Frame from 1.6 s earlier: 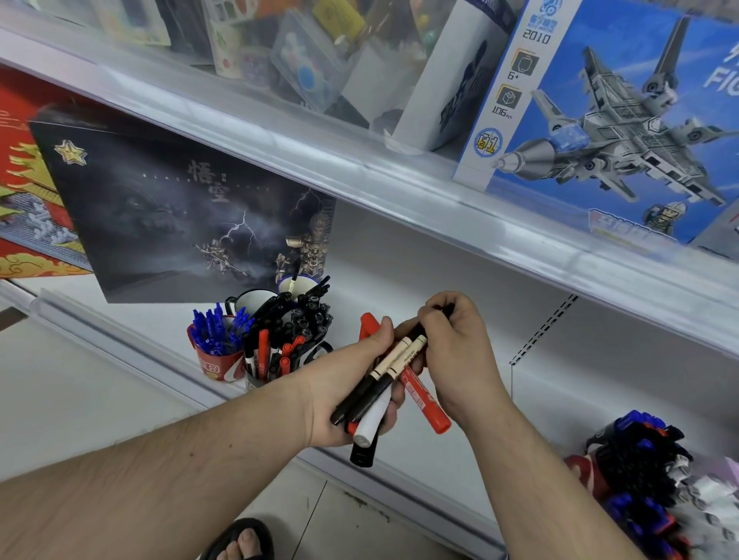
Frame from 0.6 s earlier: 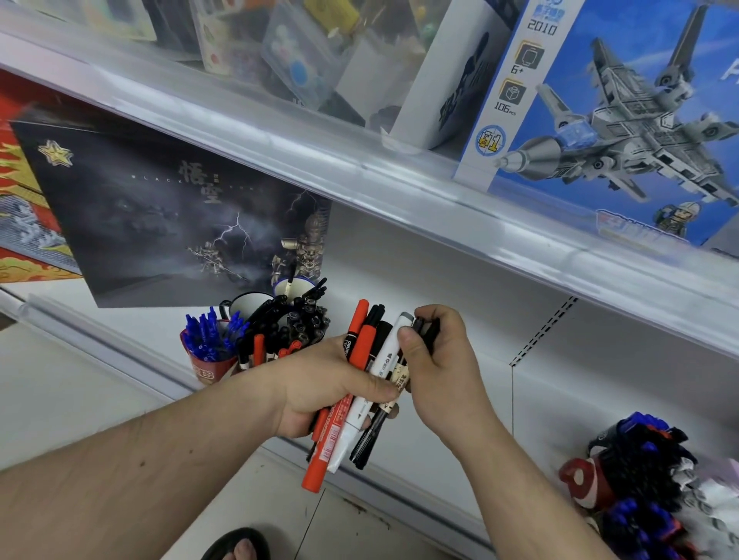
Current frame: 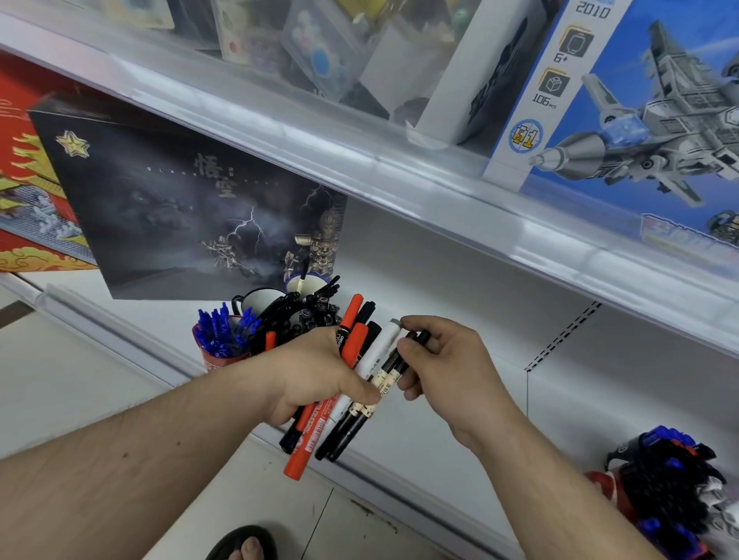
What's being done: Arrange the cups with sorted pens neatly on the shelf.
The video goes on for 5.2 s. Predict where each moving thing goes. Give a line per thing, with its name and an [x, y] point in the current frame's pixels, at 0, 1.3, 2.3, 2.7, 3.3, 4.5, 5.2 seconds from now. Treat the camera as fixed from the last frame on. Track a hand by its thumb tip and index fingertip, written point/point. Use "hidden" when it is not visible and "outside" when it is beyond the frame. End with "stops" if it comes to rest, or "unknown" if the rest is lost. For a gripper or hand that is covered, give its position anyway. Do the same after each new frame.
white marker: [358, 381] [285, 296] [617, 407] outside outside hidden hidden
thick black marker: [365, 344] hidden [526, 404] [675, 448] [685, 464] outside outside
thick red marker: [326, 402] [259, 328] [491, 436] [645, 492] [660, 503] [682, 529] [652, 499]
thin red marker with black band: [336, 344] [248, 290] [492, 397] [631, 457] [647, 471] [695, 494] [652, 461]
thin white marker with black cap: [360, 319] [262, 250] [529, 360] [665, 407] [677, 426] outside [617, 449]
left hand: [375, 406]/[375, 377] [301, 305]/[296, 294] [555, 412]/[558, 419] [706, 484]/[694, 468] [717, 485]/[716, 487] outside [726, 535]/[727, 513]
right hand: [403, 339]/[398, 318] [329, 245]/[325, 263] [708, 374]/[703, 380] outside outside outside [676, 424]/[698, 463]

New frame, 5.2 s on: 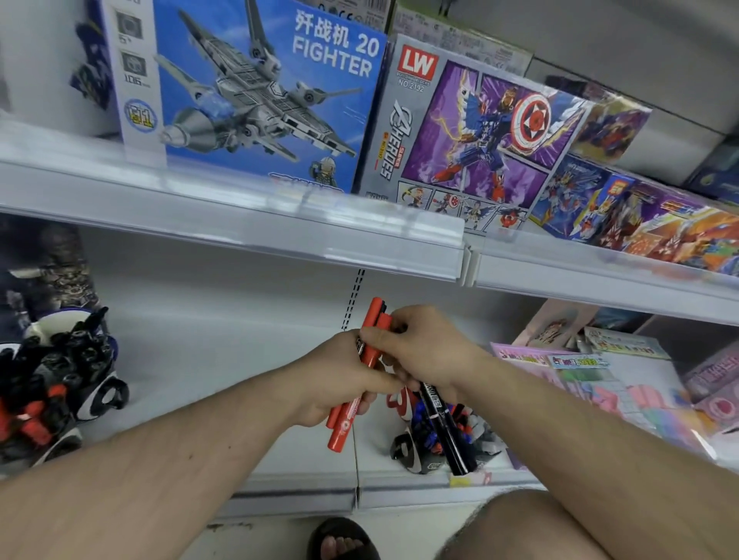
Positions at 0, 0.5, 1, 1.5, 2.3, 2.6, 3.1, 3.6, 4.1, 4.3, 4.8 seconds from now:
thick black marker: [439, 418] [313, 384] [154, 391] [40, 369] [0, 389] outside outside [34, 333] [30, 378] [44, 384] [90, 322]
thick red marker: [358, 387] [302, 348] [157, 369] [35, 362] [17, 418] outside outside outside outside outside [39, 363]
thin red marker with black band: [357, 360] [259, 368] [46, 405] outside outside outside outside outside outside outside outside
thin white marker with black cap: [331, 362] [263, 378] [63, 405] outside outside outside outside outside outside outside outside
left hand: [401, 388]/[401, 374] [315, 376]/[309, 370] [104, 361]/[124, 392] outside outside outside outside outside outside outside/[0, 370] outside
right hand: [361, 327]/[379, 348] [328, 306]/[318, 305] [181, 318]/[179, 333] [44, 340]/[38, 335] outside/[7, 408] [35, 333]/[19, 336] [36, 320]/[11, 329] [61, 343]/[61, 344] [8, 423]/outside [23, 442]/outside [47, 329]/[40, 335]

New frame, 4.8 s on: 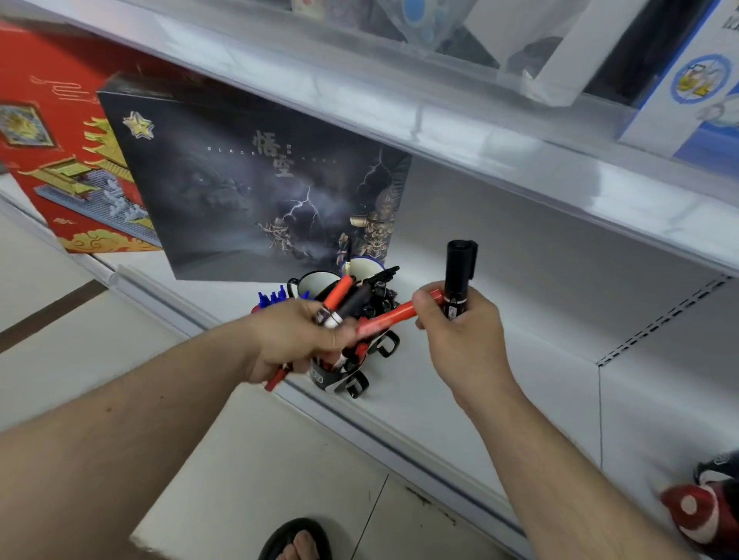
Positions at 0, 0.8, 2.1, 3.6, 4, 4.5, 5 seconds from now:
thick black marker: [456, 298] [360, 313] outside outside hidden hidden hidden
thick red marker: [395, 315] [337, 349] hidden hidden hidden hidden hidden
thin red marker with black band: [312, 331] [267, 300] [733, 440] outside outside outside [728, 477]
thin white marker with black cap: [335, 320] [287, 278] outside outside outside outside outside
left hand: [354, 334]/[353, 338] [299, 274]/[308, 289] outside outside outside outside outside
right hand: [420, 292]/[418, 297] [345, 316]/[346, 318] outside outside outside outside outside

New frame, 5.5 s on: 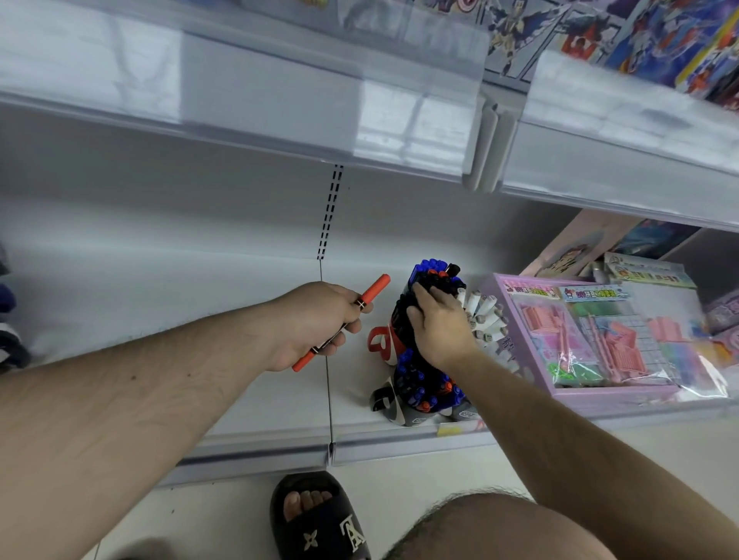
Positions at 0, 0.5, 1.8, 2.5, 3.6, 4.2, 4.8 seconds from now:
black mug of black markers: hidden hidden outside outside [19, 338] [50, 267] [4, 238]
thin red marker with black band: [342, 322] [367, 334] hidden hidden hidden hidden hidden
left hand: [351, 308]/[370, 309] [387, 336]/[408, 319] [360, 354]/[356, 328] outside outside outside outside
right hand: [418, 307]/[420, 285] [402, 292]/[394, 293] [380, 350]/[392, 303] outside [49, 368]/[37, 384] [69, 292]/[58, 298] [23, 266]/[21, 268]

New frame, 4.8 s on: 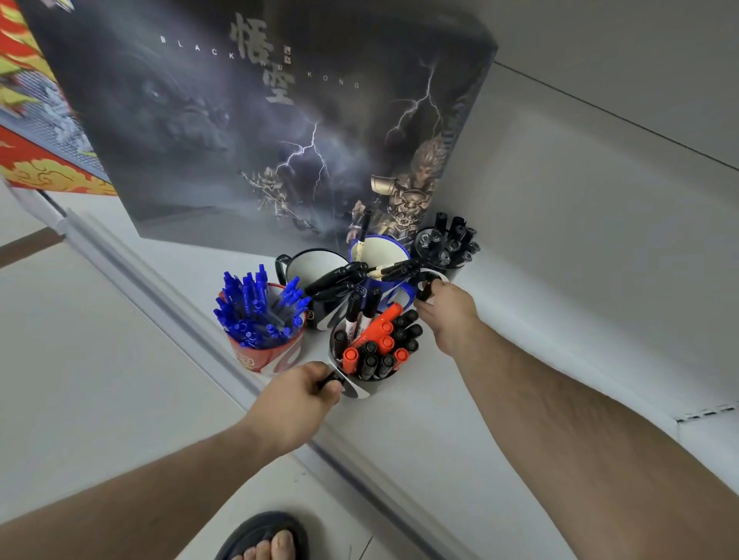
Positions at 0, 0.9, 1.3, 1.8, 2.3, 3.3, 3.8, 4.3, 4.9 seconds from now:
black mug of red and black markers: [369, 350] [382, 357] [400, 372] [500, 392] [497, 306] [487, 287] stops
red mug of blue pens: [266, 331] [266, 331] [272, 339] [338, 359] [401, 356] [401, 369] [427, 381] [433, 382] [557, 354]
black mug with white inside and black pens: [316, 284] [316, 284] [316, 284] [316, 284] [316, 284] [316, 284] [316, 284] [321, 294] [388, 332]
left hand: [333, 380]/[337, 396] [178, 271]/[206, 258] [214, 310]/[225, 318] [299, 369]/[288, 389] [375, 370]/[388, 399] [377, 386]/[393, 406] [340, 332]/[324, 358] [283, 266]/[285, 273] [358, 348]/[358, 371]
right hand: [432, 286]/[426, 286] [340, 387]/[339, 411] [404, 403]/[385, 413] [505, 434]/[488, 442] [489, 332]/[482, 331] [491, 307]/[475, 326] [425, 411]/[412, 435] [424, 412]/[410, 433] [552, 391]/[540, 393]

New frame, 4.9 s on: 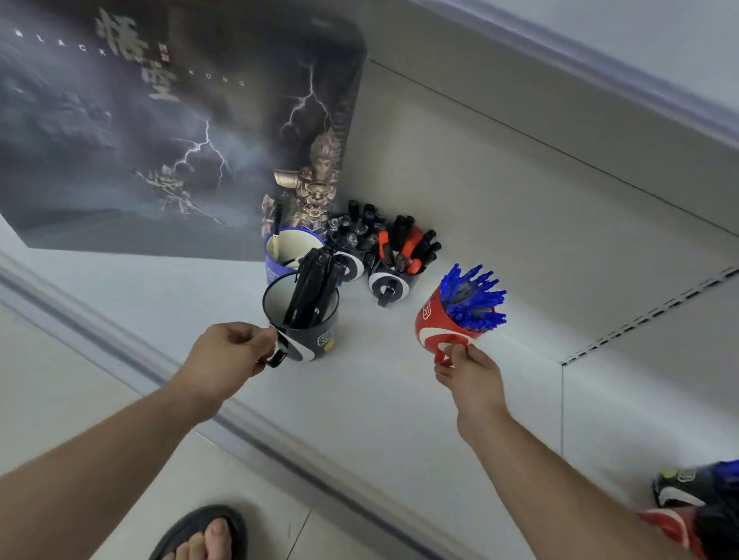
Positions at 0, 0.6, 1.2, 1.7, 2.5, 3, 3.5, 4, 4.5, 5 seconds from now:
red mug of blue pens: [454, 319] [442, 296] stops
black mug with white inside and black pens: [303, 316] [353, 341] [374, 359] [380, 358] [463, 388] [506, 369] [505, 324] [494, 320] [500, 324] [500, 324]
blue mug: [292, 254] [292, 254] [292, 254] [298, 260] [298, 264] [337, 298] [400, 349] [419, 368] [448, 404] [455, 398]
left hand: [274, 334]/[276, 356] [326, 357]/[339, 367] [363, 390]/[371, 402] [294, 272]/[286, 279] [343, 265]/[344, 270] [315, 325]/[327, 343] [370, 376]/[378, 399] [388, 394]/[400, 417] [429, 437]/[442, 455] [409, 399]/[422, 399]
right hand: [452, 351]/[441, 353] [437, 312]/[430, 315] [380, 400]/[373, 417] [365, 397]/[353, 410] [448, 424]/[433, 433] [495, 406]/[486, 406] [497, 344]/[486, 346] [493, 336]/[481, 345] [447, 478]/[437, 476] [422, 428]/[411, 430]

